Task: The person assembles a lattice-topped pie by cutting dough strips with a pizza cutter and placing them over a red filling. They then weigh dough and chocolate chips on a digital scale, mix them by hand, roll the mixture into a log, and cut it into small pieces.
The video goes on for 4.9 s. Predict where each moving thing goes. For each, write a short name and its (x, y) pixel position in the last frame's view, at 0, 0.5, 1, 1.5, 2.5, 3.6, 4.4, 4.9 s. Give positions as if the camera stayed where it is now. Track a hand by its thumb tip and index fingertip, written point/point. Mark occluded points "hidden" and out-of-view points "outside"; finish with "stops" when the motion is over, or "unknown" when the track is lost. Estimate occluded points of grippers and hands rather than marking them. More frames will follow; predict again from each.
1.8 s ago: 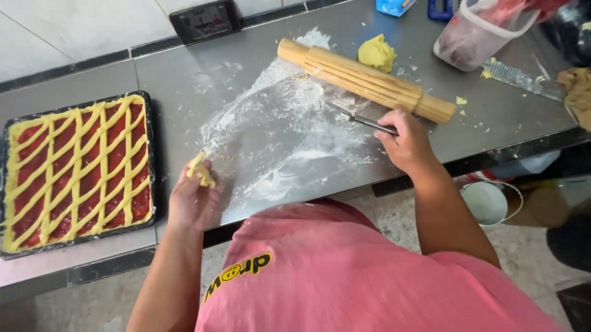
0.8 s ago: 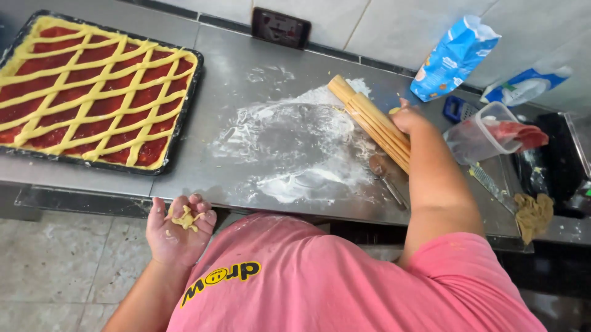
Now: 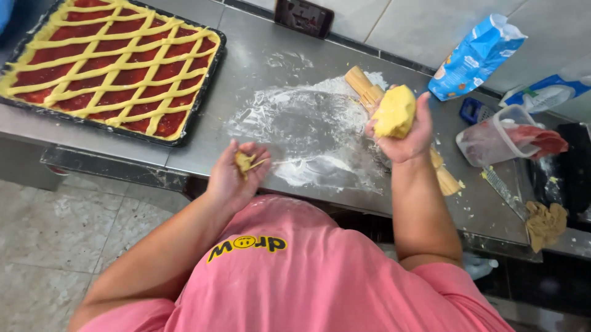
lump of yellow dough: (394, 113) (286, 149) (307, 164) (319, 159) (324, 188) (290, 173) (291, 156) (314, 133)
left hand: (234, 142)/(251, 146) (274, 129)/(293, 141) (312, 185)/(318, 134) (299, 142)/(309, 140) (229, 141)/(228, 126) (288, 178)/(296, 148) (288, 165)/(290, 149) (316, 131)/(311, 128)
right hand: (428, 94)/(393, 87) (276, 159)/(289, 123) (325, 141)/(301, 139) (340, 144)/(339, 150) (350, 178)/(335, 169) (287, 166)/(301, 147) (291, 148)/(305, 149) (314, 118)/(324, 121)

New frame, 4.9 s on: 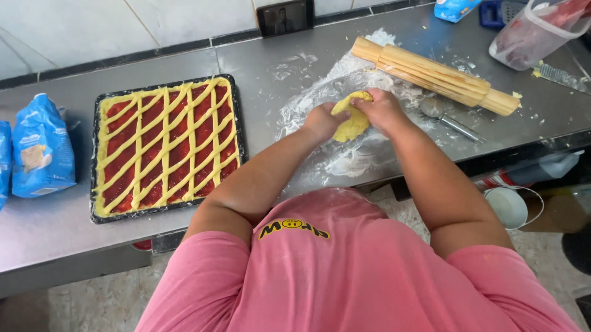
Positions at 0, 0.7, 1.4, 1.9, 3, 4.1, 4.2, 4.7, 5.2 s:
left hand: (353, 114)/(345, 113) (340, 155)/(342, 121) (357, 147)/(345, 110) (337, 145)/(331, 120) outside outside outside outside outside
right hand: (345, 102)/(353, 100) (336, 162)/(342, 132) (357, 120)/(356, 104) (337, 126)/(335, 99) (275, 297)/(265, 297) outside outside outside outside

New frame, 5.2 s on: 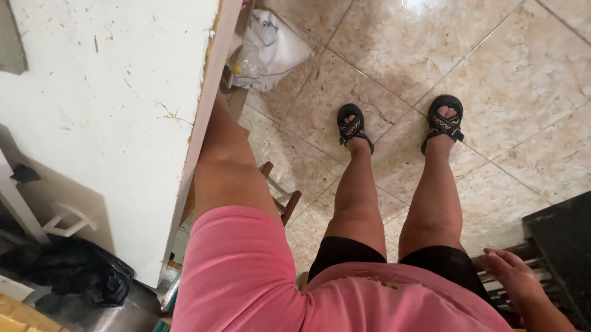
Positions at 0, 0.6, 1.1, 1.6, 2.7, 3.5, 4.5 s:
clear plastic bag of chocolate chips: hidden (230, 110) (325, 174) outside outside outside outside
left hand: (239, 122)/(229, 122) (226, 145)/(223, 142) (303, 188)/(299, 188) outside outside outside outside
right hand: (490, 254)/(484, 252) (498, 256)/(491, 253) (501, 279)/(511, 247) outside outside outside outside

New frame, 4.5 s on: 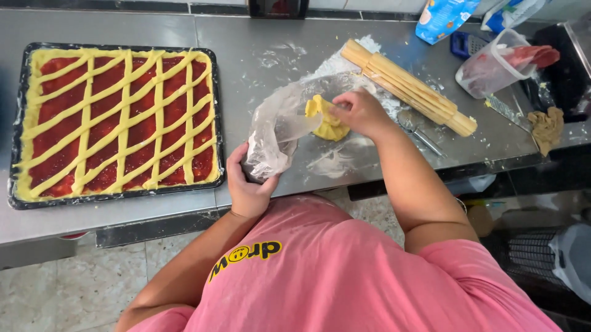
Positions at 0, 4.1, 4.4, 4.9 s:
lump of yellow dough: (327, 118) outside outside outside
clear plastic bag of chocolate chips: (277, 134) (561, 129) (535, 129) (515, 134)
left hand: (277, 172)/(244, 146) (563, 132)/(530, 117) (525, 128)/(522, 127) (507, 136)/(505, 149)
right hand: (328, 114)/(337, 105) outside outside outside

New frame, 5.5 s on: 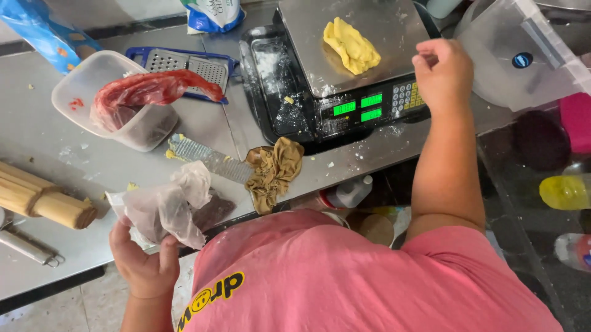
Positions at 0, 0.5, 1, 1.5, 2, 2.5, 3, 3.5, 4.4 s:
clear plastic bag of chocolate chips: (171, 210) (178, 206) (178, 206) (171, 211) (181, 197) (183, 204) (187, 205) (191, 199) (184, 177)
left hand: (173, 240)/(124, 219) (165, 253)/(161, 233) (122, 225)/(148, 219) (155, 210)/(142, 197) (180, 251)/(186, 239) (196, 242)/(131, 197) (206, 221)/(145, 182) (208, 207)/(146, 178) (210, 217)/(134, 183)
right hand: (421, 58)/(419, 49) (415, 124)/(417, 101) (400, 117)/(406, 93) (189, 200)/(195, 199) (193, 192)/(192, 194) (177, 225)/(152, 201) (147, 273)/(140, 230) (172, 262)/(166, 233) (159, 170)/(168, 162)

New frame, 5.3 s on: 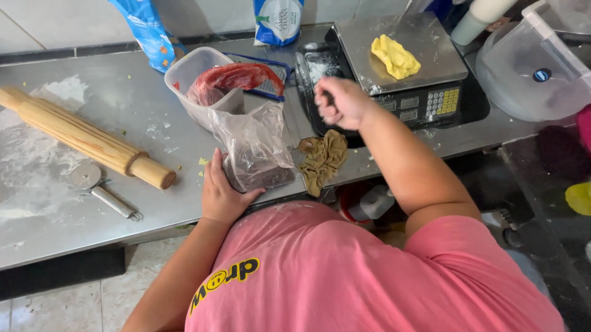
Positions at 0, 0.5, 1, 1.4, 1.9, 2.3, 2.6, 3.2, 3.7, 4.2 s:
clear plastic bag of chocolate chips: (254, 149) (251, 146) (250, 145) (249, 146) (249, 147) (251, 149) (253, 149) (253, 149) (242, 158) (249, 157)
handful of chocolate chips: (328, 98) (395, 29) (391, 38) (390, 44) (392, 47) stops
left hand: (266, 188)/(216, 149) (264, 187)/(221, 152) (264, 187)/(222, 151) (263, 187)/(222, 152) stops
right hand: (320, 82)/(321, 91) (392, 25)/(397, 36) (388, 36)/(394, 40) (386, 46)/(390, 38) (379, 50)/(385, 30) (404, 19)/(400, 20) (403, 31)/(390, 16) (361, 39)/(360, 25) (264, 164)/(265, 159) (284, 164)/(283, 160)

